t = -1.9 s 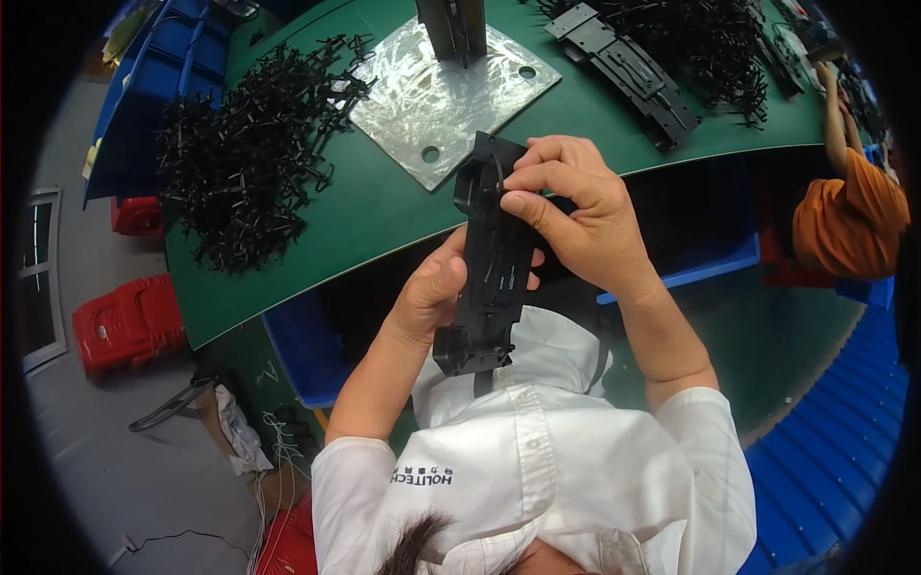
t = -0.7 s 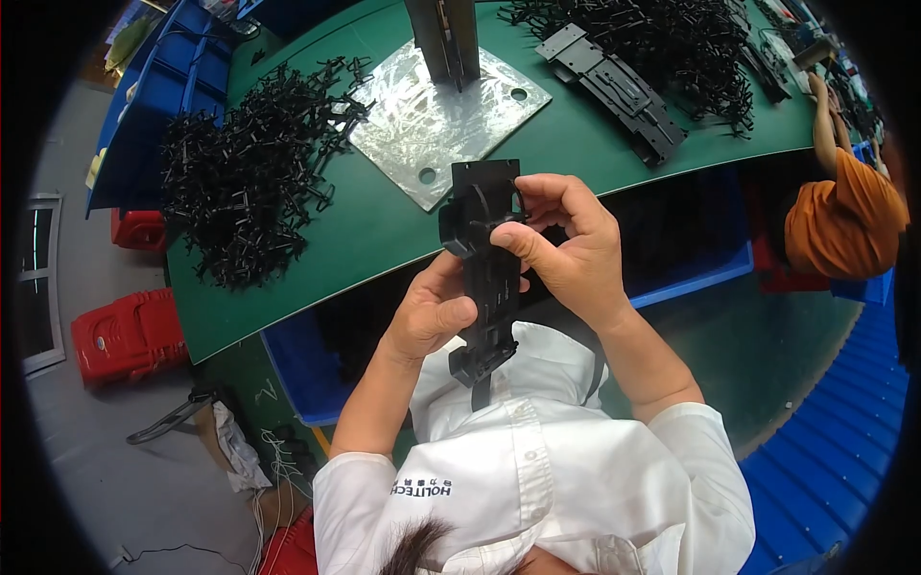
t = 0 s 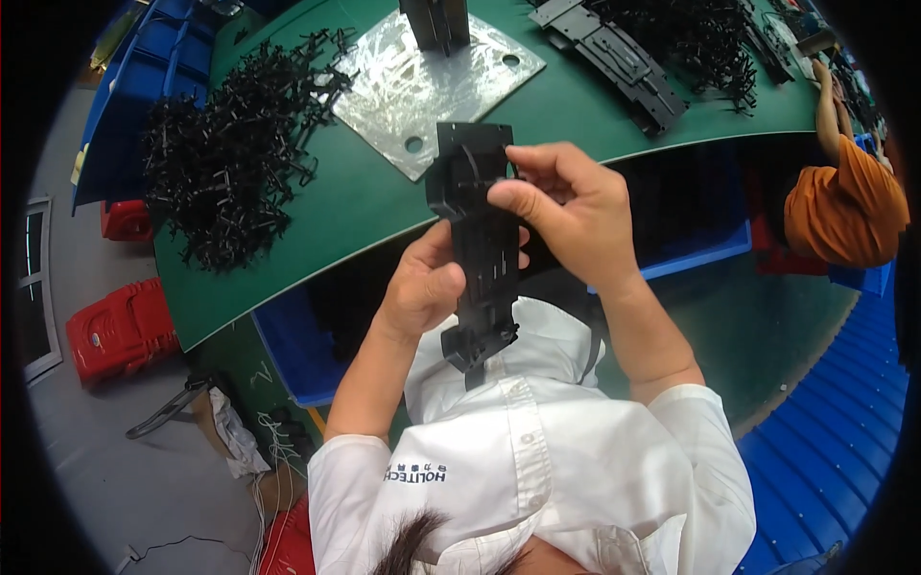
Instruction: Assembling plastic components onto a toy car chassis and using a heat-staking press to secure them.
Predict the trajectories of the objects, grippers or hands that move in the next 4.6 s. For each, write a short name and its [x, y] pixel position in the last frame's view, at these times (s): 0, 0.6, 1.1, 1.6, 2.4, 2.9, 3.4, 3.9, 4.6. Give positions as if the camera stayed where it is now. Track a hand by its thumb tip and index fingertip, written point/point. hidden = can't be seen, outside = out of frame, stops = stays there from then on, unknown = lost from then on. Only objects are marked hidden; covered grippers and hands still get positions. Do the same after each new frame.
black toy car chassis: [479, 247] [479, 250] [484, 249] [486, 247] [494, 253] [493, 255] [486, 264] [479, 272] [480, 271]
small black plastic suspension piece: [485, 180] [480, 172] [484, 177] [487, 183] [495, 192] [498, 196] [493, 197] [503, 199] [505, 200]
left hand: [458, 276]/[499, 213] [446, 249]/[500, 211] [463, 257]/[503, 213] [481, 267]/[501, 212] [491, 278]/[509, 224] [487, 283]/[512, 232] [455, 259]/[516, 237] [434, 241]/[514, 235] [438, 241]/[516, 243]
right hand: [496, 194]/[515, 160] [492, 177]/[509, 162] [497, 180]/[509, 165] [501, 182]/[507, 171] [510, 199]/[516, 189] [516, 203]/[499, 172] [510, 207]/[492, 181] [527, 218]/[492, 176] [533, 220]/[491, 181]

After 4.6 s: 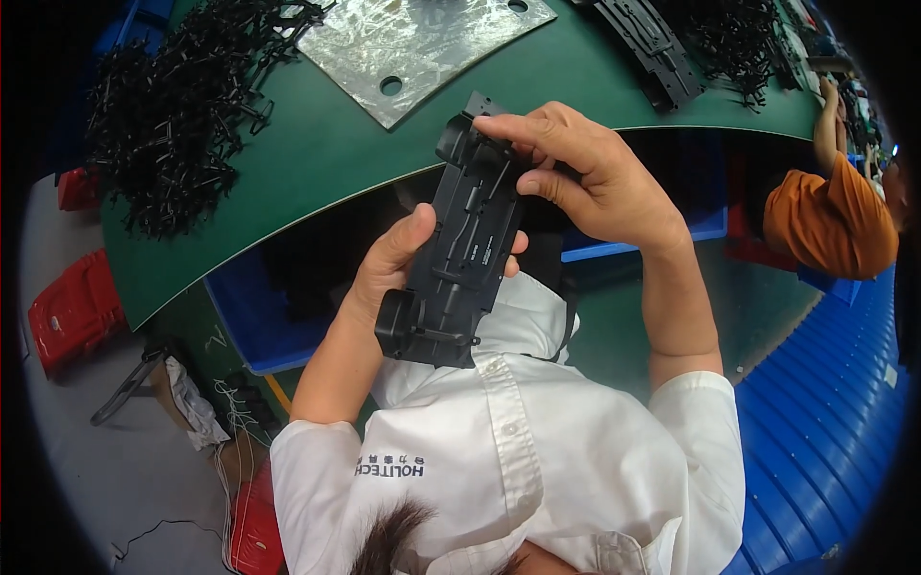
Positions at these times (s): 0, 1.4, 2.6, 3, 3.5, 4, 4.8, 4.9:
black toy car chassis: [462, 237] [468, 251] [472, 237] [468, 239] [473, 244] [470, 242] [480, 235] [482, 233]
small black plastic suspension piece: [498, 155] [521, 156] [510, 170] [500, 175] [501, 184] [499, 181] hidden hidden
left hand: [415, 200]/[504, 206] [427, 186]/[503, 213] [452, 234]/[498, 211] [460, 251]/[497, 210] [468, 270]/[495, 206] [463, 270]/[495, 209] [493, 279]/[496, 193] [507, 279]/[492, 182]
right hand: [527, 181]/[486, 131] [543, 196]/[529, 183] [538, 200]/[502, 138] [534, 203]/[501, 145] [537, 205]/[505, 156] [532, 205]/[506, 172] [535, 204]/[509, 153] [534, 217]/[528, 145]

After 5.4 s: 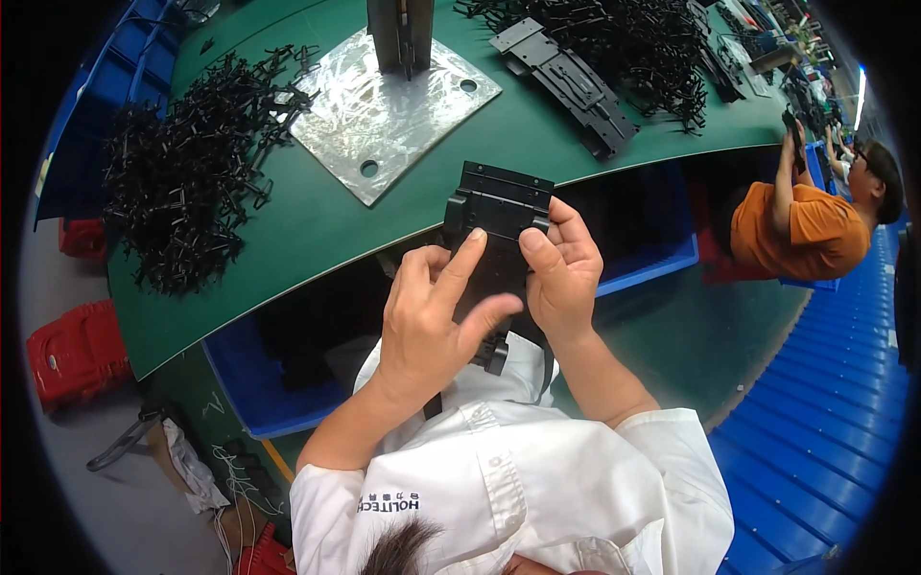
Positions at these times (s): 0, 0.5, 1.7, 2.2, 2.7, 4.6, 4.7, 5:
black toy car chassis: [494, 266] [495, 289] [489, 285] [486, 284] [473, 269] [438, 185] stops
left hand: [502, 305]/[480, 237] [468, 238]/[463, 199] [453, 228]/[463, 200] [435, 208]/[450, 189] [417, 186]/[434, 174] [390, 91]/[410, 101] [390, 88]/[409, 96] [391, 85]/[409, 93]
right hand: [532, 233]/[534, 193] [536, 226]/[519, 201] [524, 211]/[499, 193] [522, 189]/[492, 183] [508, 169]/[480, 168] [479, 93]/[458, 99] [481, 90]/[460, 95] [476, 89]/[463, 90]

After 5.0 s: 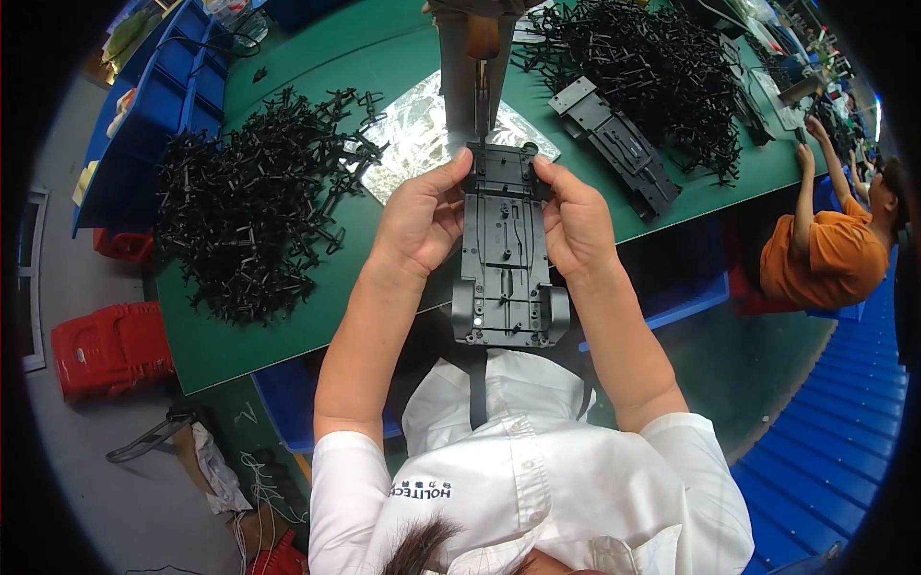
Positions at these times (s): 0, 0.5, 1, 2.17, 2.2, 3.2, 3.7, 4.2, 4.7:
black toy car chassis: [505, 244] [506, 241] [505, 242] [500, 235] [500, 236] [501, 212] [501, 200] [499, 241] [484, 256]
left hand: [462, 151]/[478, 158] [462, 146]/[480, 154] [462, 149]/[478, 154] [460, 142]/[474, 149] [460, 142]/[473, 149] [460, 130]/[475, 149] [455, 124]/[476, 145] [449, 155]/[462, 162] [427, 174]/[450, 173]

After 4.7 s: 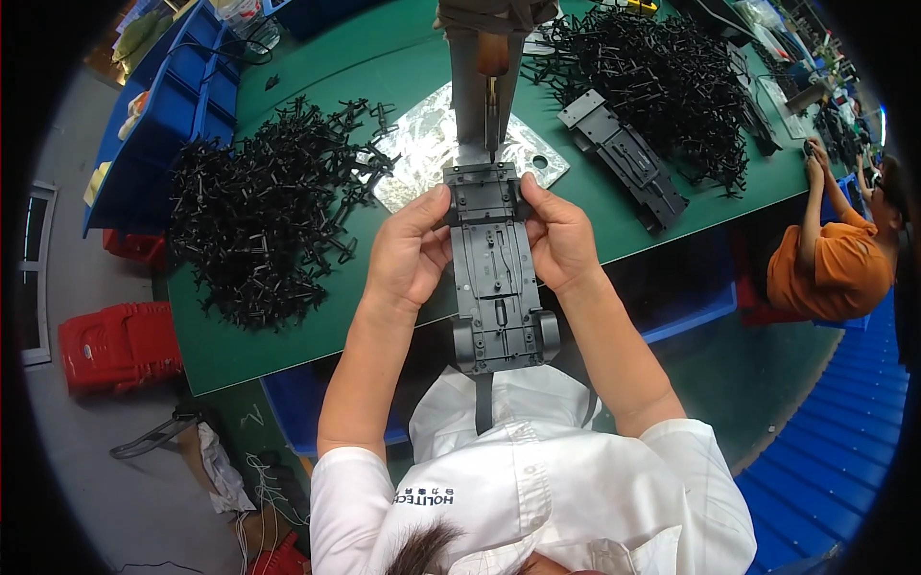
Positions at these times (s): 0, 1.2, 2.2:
right hand: [529, 175]/[502, 180] [521, 161]/[492, 171] [524, 156]/[499, 164]

